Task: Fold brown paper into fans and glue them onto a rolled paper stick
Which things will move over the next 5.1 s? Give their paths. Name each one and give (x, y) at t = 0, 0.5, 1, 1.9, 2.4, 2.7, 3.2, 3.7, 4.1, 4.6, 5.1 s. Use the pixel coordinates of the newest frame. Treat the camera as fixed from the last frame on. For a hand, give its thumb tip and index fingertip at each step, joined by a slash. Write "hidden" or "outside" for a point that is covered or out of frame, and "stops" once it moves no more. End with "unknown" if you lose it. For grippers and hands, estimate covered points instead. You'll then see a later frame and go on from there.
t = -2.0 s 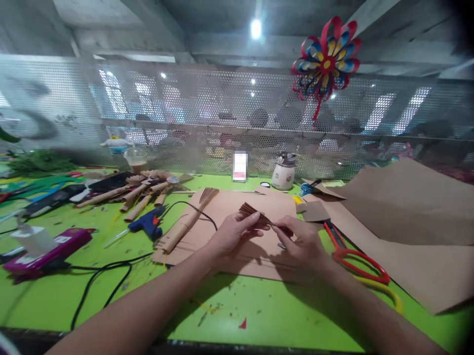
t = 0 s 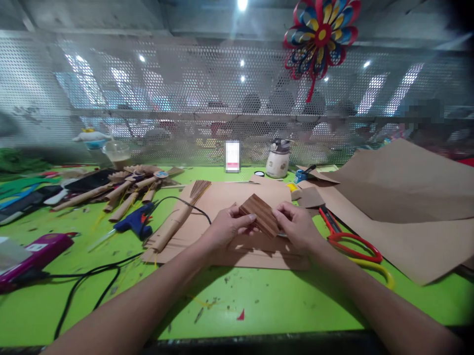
pleated brown paper piece: (261, 214) (263, 222) (258, 217) (251, 214) (253, 212) (258, 209) (259, 210) (257, 211) (259, 209) (257, 210) (272, 201)
left hand: (259, 217)/(259, 215) (261, 225)/(262, 217) (258, 211)/(257, 220) (247, 206)/(247, 213) (247, 205)/(251, 212) (252, 206)/(253, 212) (261, 225)/(261, 210) (247, 201)/(249, 211) (252, 208)/(251, 212) (250, 205)/(250, 209) unknown
right hand: (274, 211)/(276, 220) (272, 214)/(276, 224) (267, 215)/(263, 210) (262, 225)/(266, 231) (265, 225)/(263, 227) (274, 218)/(270, 217) (275, 221)/(271, 221) (272, 222)/(272, 225) (274, 219)/(271, 222) (269, 222)/(270, 227) (277, 213)/(281, 219)

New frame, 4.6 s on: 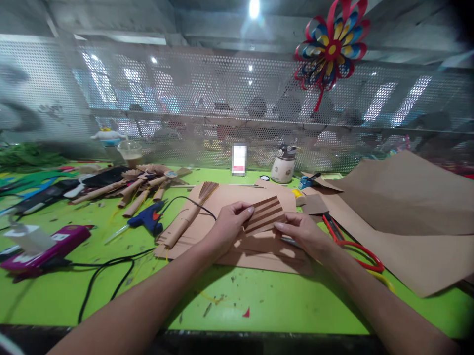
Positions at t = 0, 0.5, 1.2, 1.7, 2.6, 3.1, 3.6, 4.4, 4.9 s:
pleated brown paper piece: (264, 214) (278, 206) (261, 215) (261, 215) (250, 195) (253, 197) (257, 200) (260, 203) (260, 204)
scissors with red and yellow handles: (353, 258) (353, 258) (353, 258) (336, 256) (329, 242) (292, 259) (293, 262) (297, 265) (297, 266)
right hand: (276, 226)/(276, 230) (284, 218)/(287, 223) (295, 222)/(292, 223) (355, 270)/(332, 247) (317, 259)/(305, 241) (273, 247)/(272, 253) (276, 250)/(272, 262) (281, 254)/(271, 251) (281, 253)/(271, 250)

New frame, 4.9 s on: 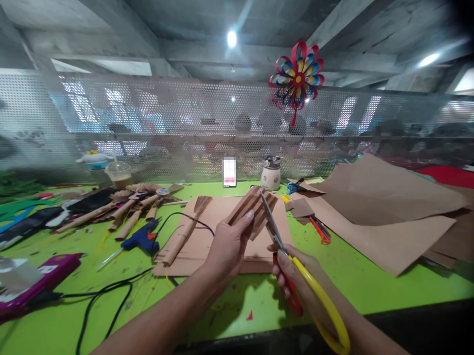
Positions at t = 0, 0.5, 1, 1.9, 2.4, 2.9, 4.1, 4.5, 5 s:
pleated brown paper piece: (253, 210) (253, 209) (252, 207) (251, 209) (253, 209) (257, 215) (265, 227) (265, 227) (267, 231)
left hand: (256, 212)/(253, 196) (261, 217)/(258, 202) (261, 217)/(258, 200) (261, 218)/(257, 200) (262, 217)/(257, 203) (261, 216)/(261, 208) (259, 216)/(269, 210) (261, 216)/(271, 210) (263, 221)/(274, 217)
right hand: (275, 251)/(267, 252) (276, 252)/(268, 253) (271, 255)/(266, 249) (275, 255)/(267, 254) (274, 258)/(267, 257) (278, 259)/(269, 259) (281, 259)/(278, 274) (283, 261)/(275, 261) (280, 261)/(277, 278)

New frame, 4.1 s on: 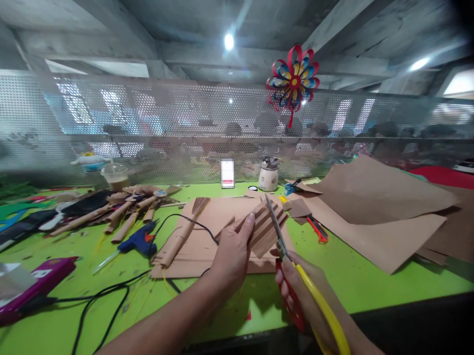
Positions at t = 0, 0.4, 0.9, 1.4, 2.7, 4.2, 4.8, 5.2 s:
pleated brown paper piece: (263, 227) (263, 227) (265, 231) (263, 229) (255, 230) (264, 246) (271, 248) (274, 247)
scissors with red and yellow handles: (287, 261) (287, 262) (286, 259) (284, 259) (319, 221) (341, 233) stops
left hand: (257, 216)/(267, 210) (259, 216)/(269, 211) (261, 221)/(272, 217) (260, 220)/(270, 215) (259, 221)/(262, 224) (269, 240)/(265, 239) (267, 240)/(266, 232) (265, 238)/(272, 237)
right hand: (279, 258)/(277, 274) (281, 260)/(274, 261) (278, 260)/(275, 277) (275, 261)/(274, 277) (312, 223)/(315, 221) unknown

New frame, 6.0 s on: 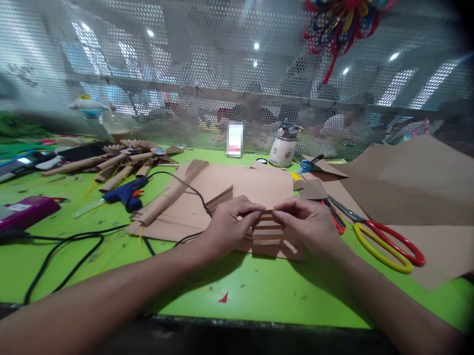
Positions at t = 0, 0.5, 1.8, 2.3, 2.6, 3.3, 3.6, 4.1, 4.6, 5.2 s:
pleated brown paper piece: (267, 230) (267, 224) (270, 225) (271, 227) (266, 221) (271, 220) (269, 220) (268, 223) (268, 213) (270, 208)
left hand: (260, 214)/(267, 212) (262, 213)/(263, 215) (264, 216)/(267, 223) (259, 230)/(265, 227) (260, 215)/(258, 226) (270, 232)/(273, 212) (264, 228)/(270, 217) (264, 219)/(259, 227) (260, 213)/(257, 225) (266, 221)/(264, 225)
right hand: (274, 214)/(274, 212) (278, 211)/(279, 214) (275, 217)/(271, 196) (274, 216)/(272, 200) (276, 220)/(268, 195) (275, 219)/(271, 205) (274, 220)/(269, 204) (274, 215)/(277, 217) (280, 207)/(274, 186) (274, 213)/(272, 200)

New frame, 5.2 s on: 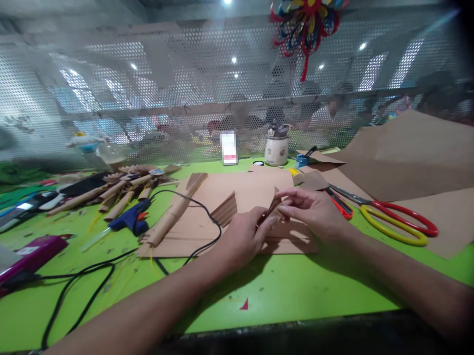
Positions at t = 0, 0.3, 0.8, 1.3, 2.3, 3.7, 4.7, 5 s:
pleated brown paper piece: (275, 205) (274, 209) (274, 208) (279, 205) (284, 205) (283, 221) (286, 208) hidden
left hand: (273, 219)/(273, 223) (269, 216)/(271, 227) (273, 215)/(275, 222) (277, 219)/(284, 220) (276, 221)/(281, 229) (272, 216)/(274, 235) (268, 212)/(269, 223) (230, 195)/(221, 203)
right hand: (279, 209)/(275, 197) (281, 213)/(273, 200) (279, 218)/(271, 216) (279, 209)/(280, 192) (275, 220)/(275, 216) (279, 224)/(271, 219) (278, 216)/(273, 211) unknown

